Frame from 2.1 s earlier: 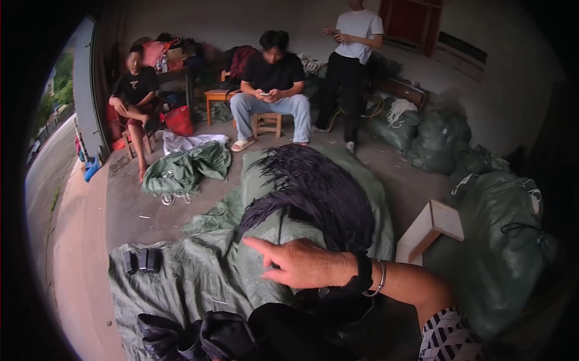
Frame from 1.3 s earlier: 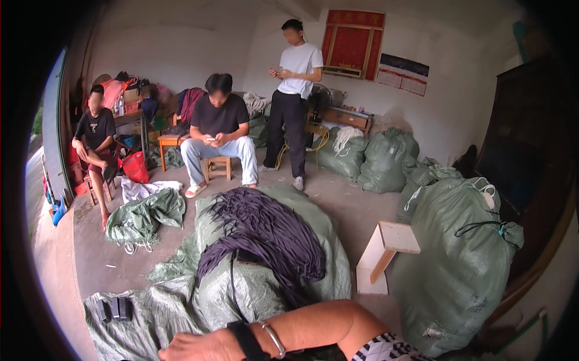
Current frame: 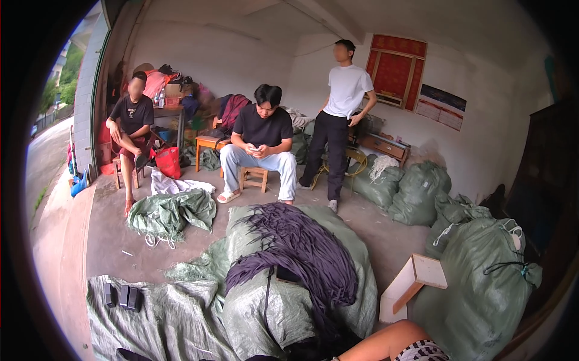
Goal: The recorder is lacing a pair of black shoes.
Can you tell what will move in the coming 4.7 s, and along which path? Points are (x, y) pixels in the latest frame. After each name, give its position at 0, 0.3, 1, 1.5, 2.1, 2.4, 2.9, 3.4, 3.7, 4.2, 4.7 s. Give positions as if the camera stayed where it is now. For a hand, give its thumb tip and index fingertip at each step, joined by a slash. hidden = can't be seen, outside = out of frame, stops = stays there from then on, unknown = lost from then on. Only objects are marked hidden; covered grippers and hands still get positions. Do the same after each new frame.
right hand: outside outside outside outside outside outside outside outside outside outside (301, 334)/(303, 341)

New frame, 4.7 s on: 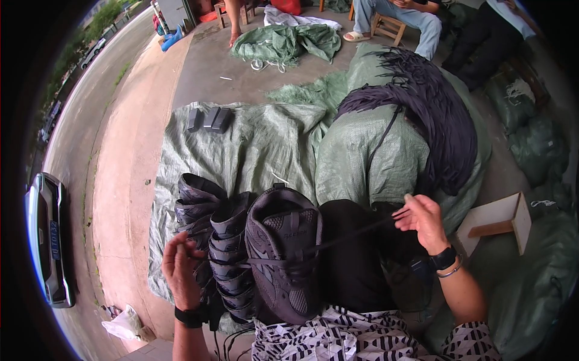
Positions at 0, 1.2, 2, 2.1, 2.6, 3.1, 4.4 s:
black shoelace: (299, 255) (302, 256) (298, 254) (297, 255) (297, 257) (303, 245) (331, 244)
left hand: (179, 244)/(185, 236) (268, 283)/(263, 292) (267, 265)/(267, 273) (271, 268)/(268, 273) (268, 258)/(269, 269) (269, 265)/(281, 232) (291, 251)/(303, 236)
right hand: (408, 196)/(404, 205) (325, 250)/(327, 248) (325, 248)/(331, 248) (323, 246)/(329, 245) (327, 251)/(327, 247) (328, 246)/(327, 242) (344, 189)/(349, 196)

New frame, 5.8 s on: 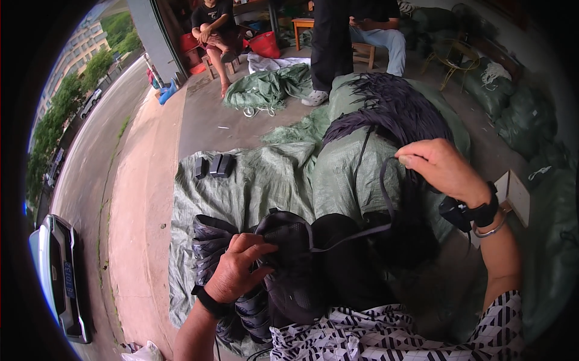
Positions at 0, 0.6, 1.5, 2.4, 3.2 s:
black shoe upper: (291, 267) (296, 274) (292, 264) (287, 246) (285, 265)
black shoelace: (331, 247) (279, 263) (302, 238) (355, 285) (284, 263)
left hand: (268, 272)/(273, 249) (266, 270)/(264, 261) (280, 276)/(270, 269) (324, 277)/(328, 261) (139, 285)/(144, 279)
right hand: (407, 159)/(404, 163) (284, 262)/(284, 260) (359, 193)/(360, 211) unknown

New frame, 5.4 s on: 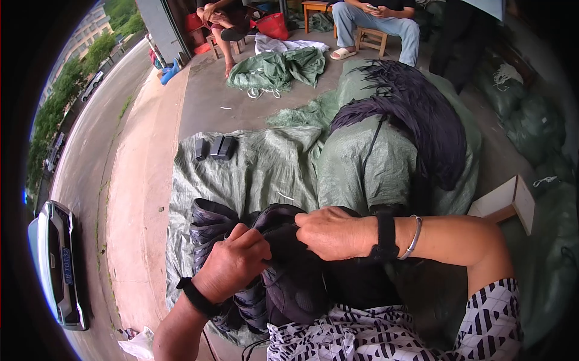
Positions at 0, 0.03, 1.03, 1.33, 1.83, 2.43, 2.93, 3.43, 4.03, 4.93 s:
black shoe upper: (289, 265) (290, 264) (291, 261) (292, 261) (295, 254) (280, 244) (291, 254) stops
black shoelace: (284, 253) (284, 252) (300, 199) (301, 197) (318, 204) (285, 313) (296, 245) (288, 247) (295, 249) (295, 251)
left hand: (260, 265)/(265, 256) (259, 265)/(264, 256) (261, 253)/(263, 249) (266, 255)/(263, 248) (274, 268)/(269, 245) (302, 275)/(311, 243) (186, 238)/(197, 243) (169, 250)/(171, 236) (190, 247)/(190, 233) (227, 245)/(232, 238)
right hand: (319, 241)/(319, 238) (317, 241)/(317, 238) (283, 247)/(281, 243) (280, 245)/(277, 241) (389, 103)/(387, 109) outside (466, 124)/(456, 123) (340, 210)/(333, 211) (337, 220)/(335, 219) (323, 232)/(320, 226)

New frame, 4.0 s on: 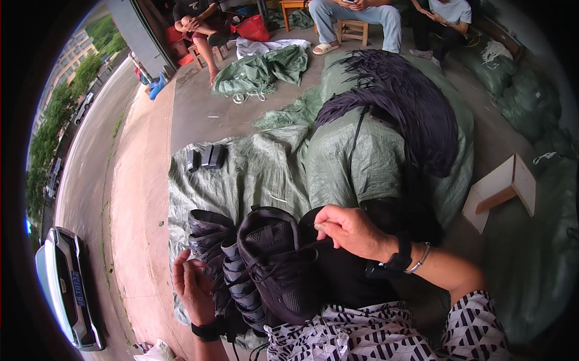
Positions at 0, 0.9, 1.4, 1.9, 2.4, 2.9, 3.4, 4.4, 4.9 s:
black shoelace: (280, 259) (280, 262) (275, 264) (279, 263) (274, 271) (270, 270) (271, 269) (274, 267) (271, 258)
left hand: (183, 265)/(182, 252) (215, 261)/(220, 254) (240, 265)/(244, 266) (245, 264)/(248, 270) (256, 266)/(256, 267) (258, 264)/(252, 267) (261, 259)/(255, 265) (234, 252)/(249, 270) (230, 247)/(241, 271)
right hand: (318, 227)/(317, 227) (306, 240)/(301, 235) (292, 241)/(296, 237) (302, 182)/(308, 173) (272, 251)/(269, 249) (274, 256)/(264, 250) (269, 251)/(264, 249) (288, 235)/(284, 228) (277, 240)/(279, 237)

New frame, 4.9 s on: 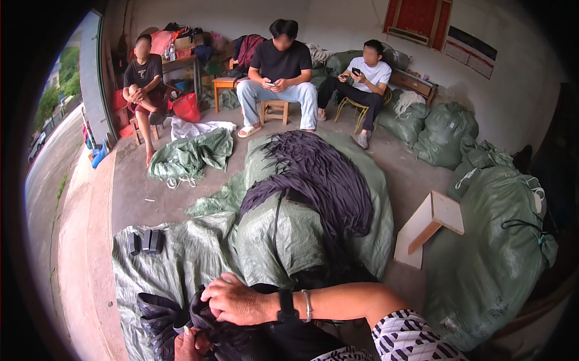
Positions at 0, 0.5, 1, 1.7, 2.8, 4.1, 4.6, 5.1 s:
black shoe upper: (223, 332) (224, 328) (224, 326) stops
black shoelace: (222, 332) (236, 304) (234, 302) (239, 310) (241, 325) hidden (242, 323) (243, 324)
left hand: (185, 325)/(198, 346) (192, 330)/(205, 334) (204, 340)/(204, 337) (194, 335)/(199, 331) (232, 348)/(216, 340) (226, 345)/(214, 342) stops
right hand: (223, 317)/(224, 314) (255, 281)/(255, 278) (262, 271)/(263, 268) (263, 291)/(265, 287) (272, 323)/(288, 323) unknown

